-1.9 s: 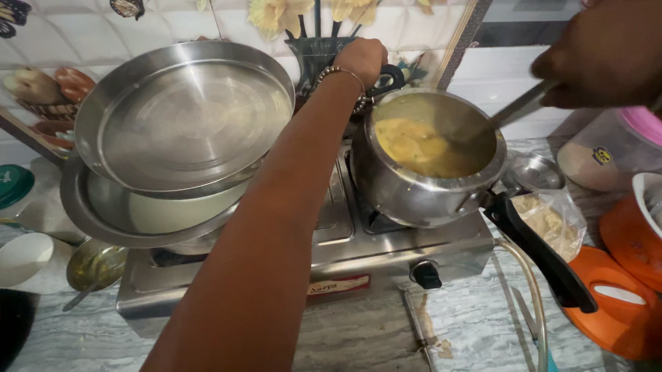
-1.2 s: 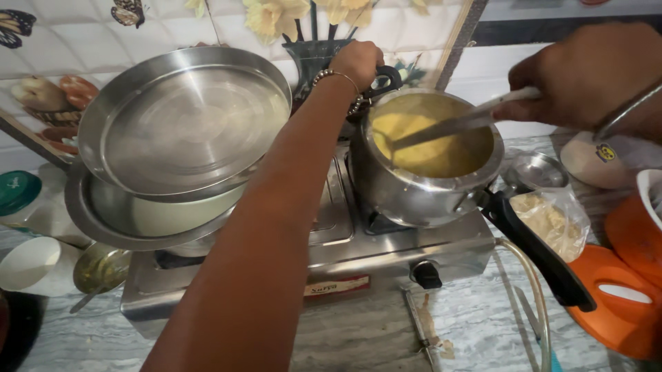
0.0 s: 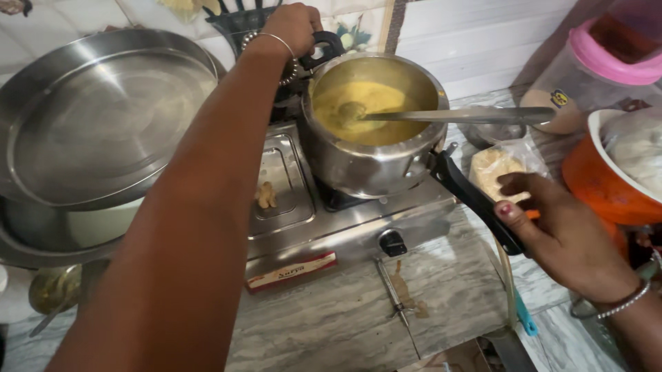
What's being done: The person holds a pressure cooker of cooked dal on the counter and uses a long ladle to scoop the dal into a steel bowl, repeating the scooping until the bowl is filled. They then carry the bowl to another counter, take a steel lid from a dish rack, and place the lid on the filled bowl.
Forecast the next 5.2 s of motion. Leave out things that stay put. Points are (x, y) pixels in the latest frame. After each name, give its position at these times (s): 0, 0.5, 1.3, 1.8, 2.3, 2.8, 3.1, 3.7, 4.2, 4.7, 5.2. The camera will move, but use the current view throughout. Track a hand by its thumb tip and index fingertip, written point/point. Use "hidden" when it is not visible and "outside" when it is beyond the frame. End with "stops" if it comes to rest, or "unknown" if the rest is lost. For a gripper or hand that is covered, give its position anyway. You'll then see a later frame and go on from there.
steel pressure cooker with black handles: (372, 124) (377, 122) (373, 130) (393, 170) (462, 269) outside outside outside outside outside outside
long steel ladle: (447, 115) (447, 115) (447, 115) (447, 115) (447, 115) (447, 115) (447, 115) (447, 115) (447, 115) (447, 115) outside
left hand: (310, 48)/(316, 33) (335, 24)/(317, 37) (339, 11)/(336, 33) (344, 19)/(348, 46) (414, 77)/(408, 113) (577, 238)/(549, 266) outside/(635, 349) outside outside outside outside
right hand: (498, 202)/(505, 183) (475, 216)/(476, 222) (481, 222)/(484, 237) (524, 297)/(523, 308) outside outside outside outside unknown

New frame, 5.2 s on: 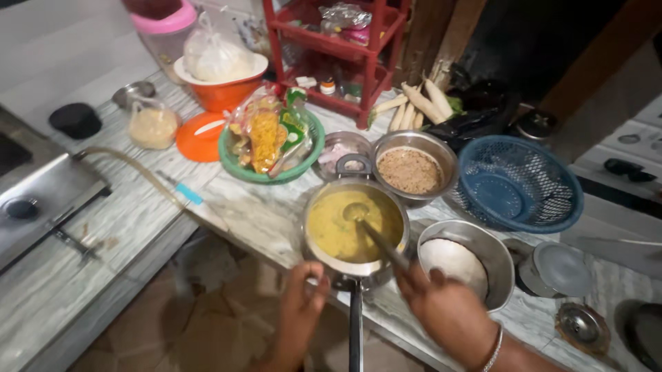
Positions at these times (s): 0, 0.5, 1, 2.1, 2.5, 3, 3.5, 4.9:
steel pressure cooker with black handles: (355, 229) (333, 229) (346, 239) stops
long steel ladle: (387, 249) (389, 199) (387, 224) (402, 239) (402, 214) (390, 245) (354, 207) (412, 213)
left hand: (324, 284)/(317, 272) (356, 327)/(349, 321) (337, 341)/(331, 329) (325, 352)/(317, 332) (321, 345)/(318, 321) stops
right hand: (424, 299)/(397, 265) (422, 206)/(410, 205) (418, 231)/(413, 229) (441, 253)/(448, 253) (441, 240)/(444, 232) (430, 232)/(416, 223) (389, 205)/(380, 202) (442, 222)/(448, 208)

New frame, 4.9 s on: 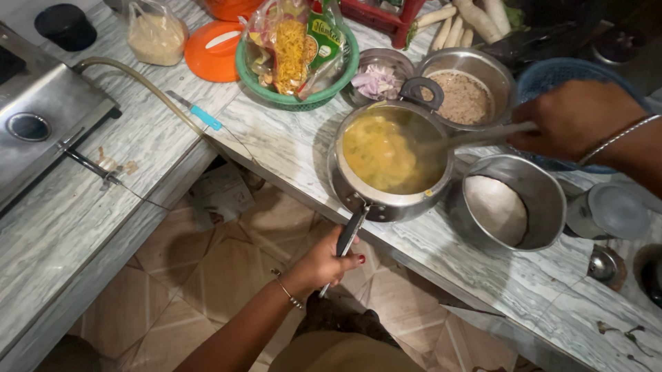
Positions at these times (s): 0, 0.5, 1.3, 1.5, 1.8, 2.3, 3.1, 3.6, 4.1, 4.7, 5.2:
long steel ladle: (465, 139) (420, 173) (442, 195) (450, 202) (484, 211) (551, 256) (574, 245) (556, 208) (442, 152) (414, 170) (428, 182)
right hand: (518, 145)/(525, 129) (467, 190)/(470, 203) (497, 238)/(494, 246) (508, 250)/(505, 255) (553, 274)/(547, 282) (618, 336)/(612, 335) (637, 341)/(652, 340) (631, 283)/(638, 290) (484, 174)/(496, 169) (473, 184)/(476, 188) (495, 214)/(491, 218)

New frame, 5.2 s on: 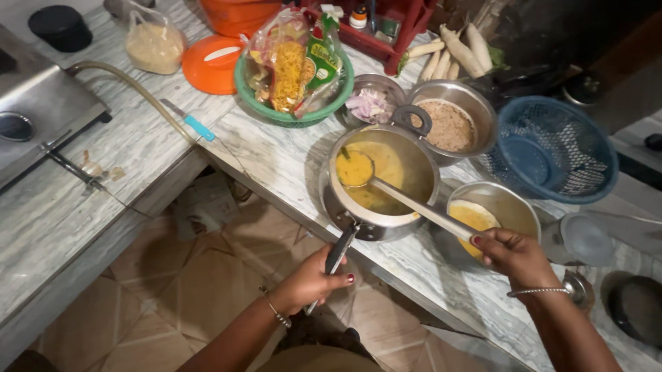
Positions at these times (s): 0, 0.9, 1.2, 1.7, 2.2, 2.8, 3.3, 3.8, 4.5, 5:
steel pressure cooker with black handles: (381, 181) (411, 181) (421, 181) (422, 186) (408, 191) (391, 196) (383, 198) (385, 193) (397, 194) (404, 192)
long steel ladle: (416, 206) (511, 246) (552, 281) (551, 292) (535, 280) (455, 195) (443, 192) (408, 205) (438, 224) (508, 251)
left hand: (349, 280)/(344, 257) (353, 278)/(345, 262) (355, 274)/(348, 261) (373, 289)/(364, 276) (389, 294)/(376, 283) (394, 293)/(379, 283) (395, 295)/(381, 278) (396, 295)/(383, 279) (394, 295)/(379, 284) (390, 298)/(376, 282)
right hand: (478, 240)/(474, 244) (586, 313)/(579, 320) (624, 354)/(614, 357) (607, 361)/(612, 364) (585, 332)/(598, 334) (507, 224)/(523, 223) (485, 204)/(494, 191) (466, 225)/(469, 227) (503, 266)/(500, 268) (582, 323)/(576, 326)

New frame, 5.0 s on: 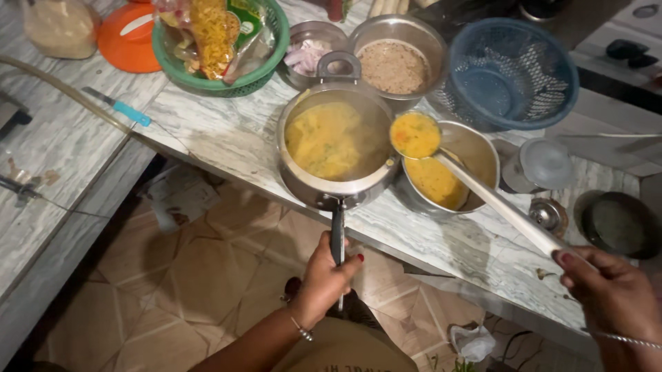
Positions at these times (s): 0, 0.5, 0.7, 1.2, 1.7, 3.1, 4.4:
steel pressure cooker with black handles: (337, 145) (362, 155) (362, 155) (362, 155) (362, 155) (336, 157) (348, 161)
long steel ladle: (486, 194) (502, 224) (504, 232) (531, 220) (390, 163) (394, 183) (538, 219)
left hand: (361, 260)/(347, 246) (266, 212)/(255, 203) (264, 207)/(255, 198) (255, 198)/(249, 189) (262, 193)/(258, 184) (360, 243)/(346, 238) (359, 251)/(349, 250)
right hand: (564, 257)/(558, 261) (561, 277)/(561, 279) (560, 287)/(563, 285) (588, 285)/(606, 292) (420, 183)/(434, 183) (460, 218)/(459, 219) (597, 286)/(608, 287)

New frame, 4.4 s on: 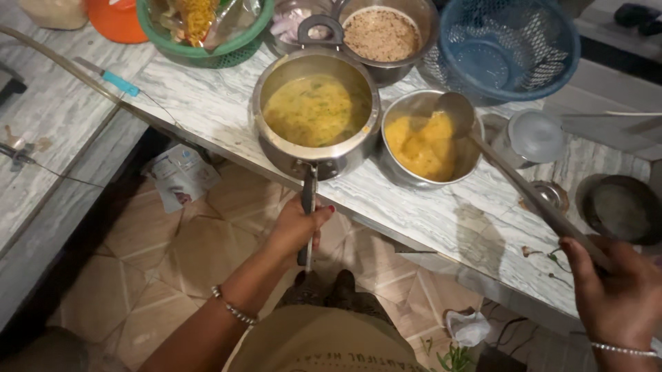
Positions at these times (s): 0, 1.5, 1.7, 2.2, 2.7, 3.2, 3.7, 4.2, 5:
steel pressure cooker with black handles: (316, 112) (311, 98) (311, 98) (310, 97) (319, 96) (320, 98) (325, 97) (328, 96) (324, 101)
long steel ladle: (514, 179) (376, 82) (368, 102) (363, 114) (385, 125) (433, 136) (512, 179) (520, 169) (388, 88)
left hand: (331, 209)/(321, 209) (342, 195)/(334, 193) (341, 196)/(332, 193) (340, 197)/(331, 189) (342, 199)/(334, 194) (342, 201)/(332, 199) (341, 201)/(333, 200) (343, 200)/(335, 199) (350, 196)/(341, 193)
right hand: (566, 244)/(579, 246) (420, 84)/(437, 65) (412, 96)/(422, 92) (425, 125)/(426, 131) (456, 155)/(456, 157) (510, 185)/(507, 184) (576, 238)/(573, 239) (570, 246)/(587, 248) (437, 113)/(452, 112)

